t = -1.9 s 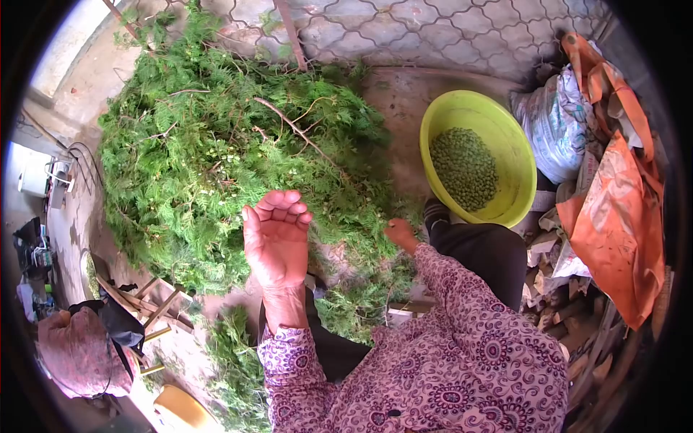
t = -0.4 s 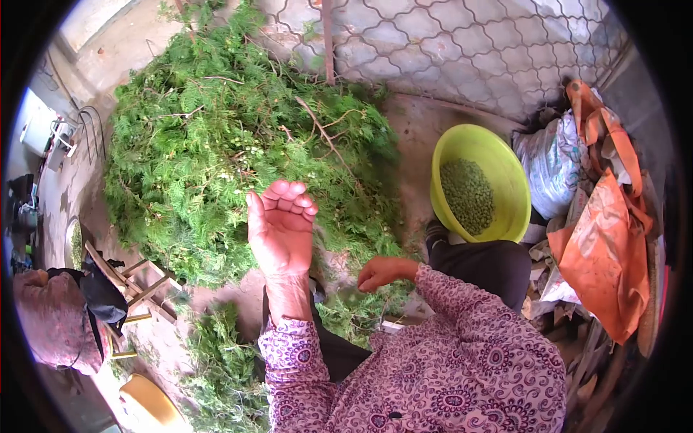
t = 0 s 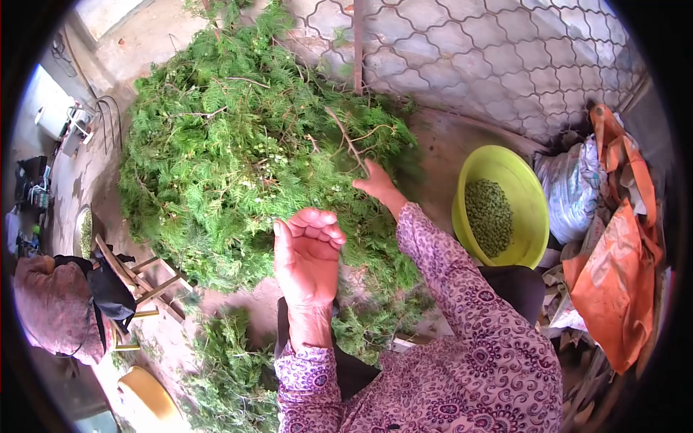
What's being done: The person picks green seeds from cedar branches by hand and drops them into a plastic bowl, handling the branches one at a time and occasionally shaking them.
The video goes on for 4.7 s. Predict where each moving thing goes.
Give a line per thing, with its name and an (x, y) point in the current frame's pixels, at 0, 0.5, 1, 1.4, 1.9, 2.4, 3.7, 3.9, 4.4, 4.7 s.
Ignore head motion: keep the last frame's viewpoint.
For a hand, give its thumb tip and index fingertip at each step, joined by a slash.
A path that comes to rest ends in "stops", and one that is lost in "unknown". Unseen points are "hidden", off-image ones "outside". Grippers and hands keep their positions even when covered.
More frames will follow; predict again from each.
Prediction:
forked cedar branch with pale cut end: (365, 173) (384, 199) (447, 196) (455, 213) (432, 223) (453, 214) (440, 218) (440, 218) (448, 218) (441, 218)
left hand: (272, 223)/(313, 218) (265, 225)/(307, 219) (303, 207)/(336, 206) (418, 235)/(413, 213) (427, 229)/(427, 227) (440, 226)/(440, 223) (434, 234)/(431, 225) (433, 235)/(430, 227) (438, 237)/(436, 228) (428, 231)/(427, 222)
right hand: (355, 181)/(366, 162) (385, 194)/(384, 190) (467, 196)/(459, 188) (464, 220)/(452, 220) (488, 160)/(483, 156) (443, 239)/(448, 244) (445, 253)/(443, 240) (445, 249)/(440, 240) (443, 250)/(441, 245) (481, 227)/(476, 234)

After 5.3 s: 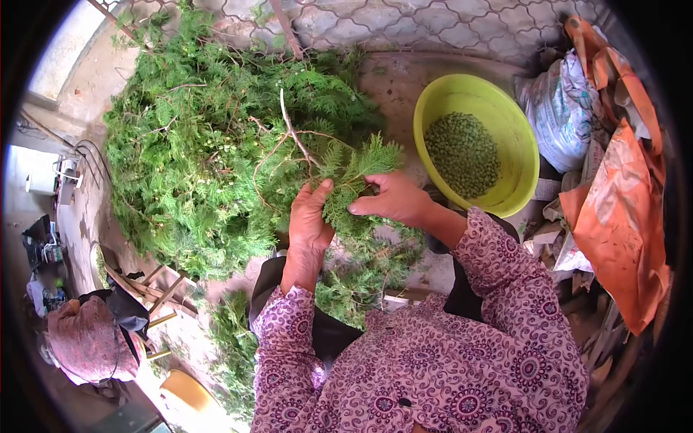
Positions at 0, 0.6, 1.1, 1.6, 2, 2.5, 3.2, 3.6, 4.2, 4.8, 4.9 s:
forked cedar branch with pale cut end: (323, 173) (329, 173) (335, 166) (326, 173) (350, 170) (356, 169) (326, 172) (331, 165) stops
left hand: (330, 181)/(331, 172) (338, 190)/(340, 179) (339, 190)/(341, 179) (343, 192)/(343, 180) (386, 211)/(384, 196) (321, 189)/(314, 182) (306, 170)/(316, 176) (313, 164)/(324, 170) (331, 167)/(331, 163) (312, 164)/(321, 164) (318, 165)/(328, 165)
right hand: (353, 200)/(346, 191) (359, 201)/(354, 199) (377, 209)/(376, 205) (465, 117)/(468, 98) (356, 188)/(359, 182) (377, 172)/(375, 175) (371, 183)/(364, 171) (356, 208)/(359, 189) (361, 183)/(358, 170) (362, 197)/(362, 185) (355, 205)/(359, 184)

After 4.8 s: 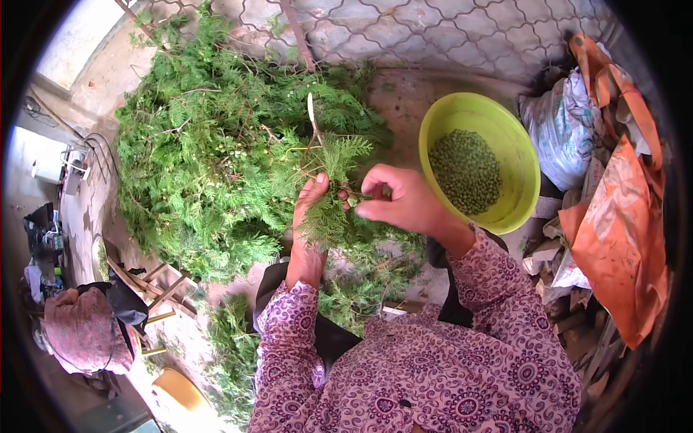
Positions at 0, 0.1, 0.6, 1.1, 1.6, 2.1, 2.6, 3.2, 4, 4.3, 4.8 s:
forked cedar branch with pale cut end: (334, 173) (337, 172) (352, 177) (341, 177) (342, 176) (350, 174) (382, 173) (398, 178) (361, 187) (361, 189) (360, 195)
left hand: (321, 173)/(330, 174) (327, 174)/(336, 176) (336, 175)/(341, 176) (348, 180)/(349, 183) (337, 178)/(343, 182) (339, 180)/(348, 182) (309, 177)/(305, 173) (369, 210)/(362, 202) (348, 188)/(359, 192) (352, 190)/(361, 195) (367, 208)/(365, 204)
right hand: (366, 207)/(367, 196) (359, 214)/(364, 194) (379, 214)/(379, 222) (363, 222)/(358, 218) (371, 197)/(371, 189) (383, 188)/(391, 191) (427, 192)/(448, 188) (466, 176)/(460, 176) (394, 220)/(391, 207) (379, 230)/(380, 216) (377, 228)/(384, 224)

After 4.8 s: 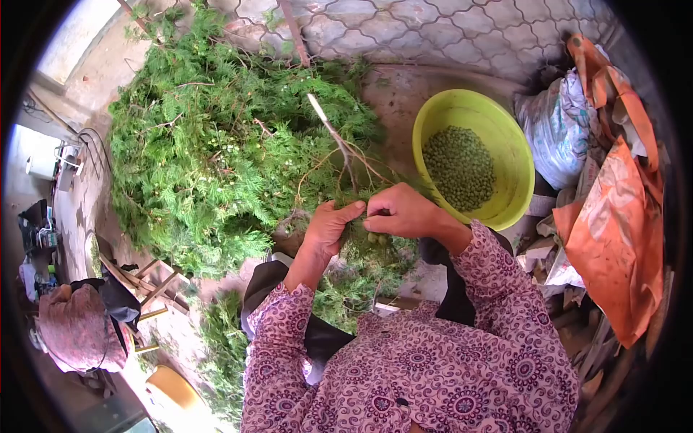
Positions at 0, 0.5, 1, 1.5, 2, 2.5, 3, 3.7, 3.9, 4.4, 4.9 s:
forked cedar branch with pale cut end: (353, 189) (336, 181) (343, 182) (355, 184) (352, 181) (346, 176) (340, 183) (333, 179) (335, 177) (342, 181) (350, 190)
left hand: (359, 202)/(358, 198) (338, 186)/(340, 183) (348, 194)/(349, 193) (355, 204)/(344, 202) (350, 196)/(348, 191) (352, 193)/(349, 187) (352, 202)/(349, 198) (341, 194)/(343, 190) (345, 197)/(347, 196) (356, 205)/(355, 202) (348, 210)/(345, 215)
right hand: (370, 223)/(377, 219) (373, 221)/(362, 224) (368, 220)/(366, 220) (367, 227)/(369, 212) (399, 178)/(396, 175) (391, 198)/(396, 193) (358, 219)/(371, 213) (353, 225)/(360, 210) (349, 218)/(353, 205) (356, 225)/(360, 224) (344, 259)/(341, 254)

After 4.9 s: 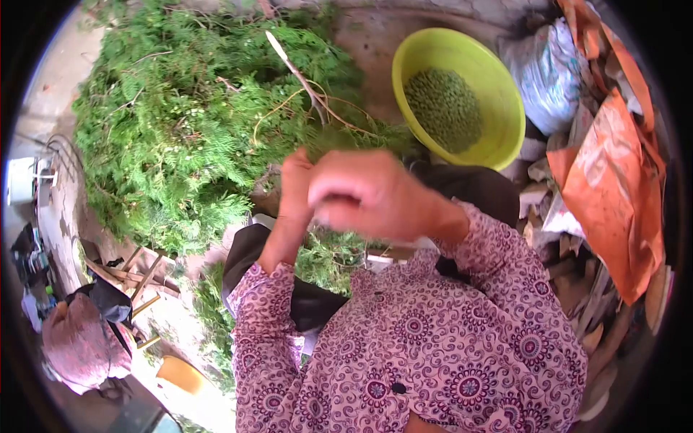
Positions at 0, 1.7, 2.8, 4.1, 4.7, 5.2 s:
forked cedar branch with pale cut end: (327, 132) (301, 149) (350, 125) (357, 133) (334, 128) (332, 120)
left hand: (326, 155)/(324, 160) (277, 157)/(277, 162) (368, 154)/(354, 155) (367, 172)/(361, 164) (345, 150)/(342, 142) (341, 149)/(337, 141)
right hand: (326, 209)/(321, 203) (358, 226)/(358, 224) (353, 103)/(360, 92) (363, 95)/(363, 101) (347, 123)/(346, 96) (348, 154)/(360, 144)

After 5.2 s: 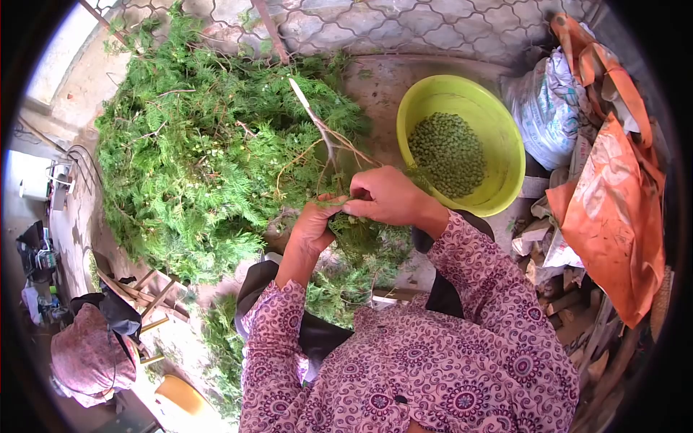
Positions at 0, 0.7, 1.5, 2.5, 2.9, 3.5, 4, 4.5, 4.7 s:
forked cedar branch with pale cut end: (338, 175) (335, 177) (326, 176) (343, 170) (386, 203) (393, 195) (379, 196) (358, 194) (358, 188)
left hand: (344, 202)/(342, 193) (346, 209)/(335, 192) (338, 198)/(333, 186) (353, 201)/(342, 188) (340, 277)/(324, 255) (317, 388)/(316, 390) (297, 347)/(289, 339) (353, 226)/(346, 208) (344, 212)/(339, 202)
right hand: (349, 209)/(360, 199) (350, 211)/(361, 214) (343, 221)/(349, 199) (396, 142)/(401, 110) (371, 172)/(371, 177) (386, 140)/(382, 145) (367, 148)/(364, 151) (345, 154)/(345, 161) (346, 136)/(344, 146)

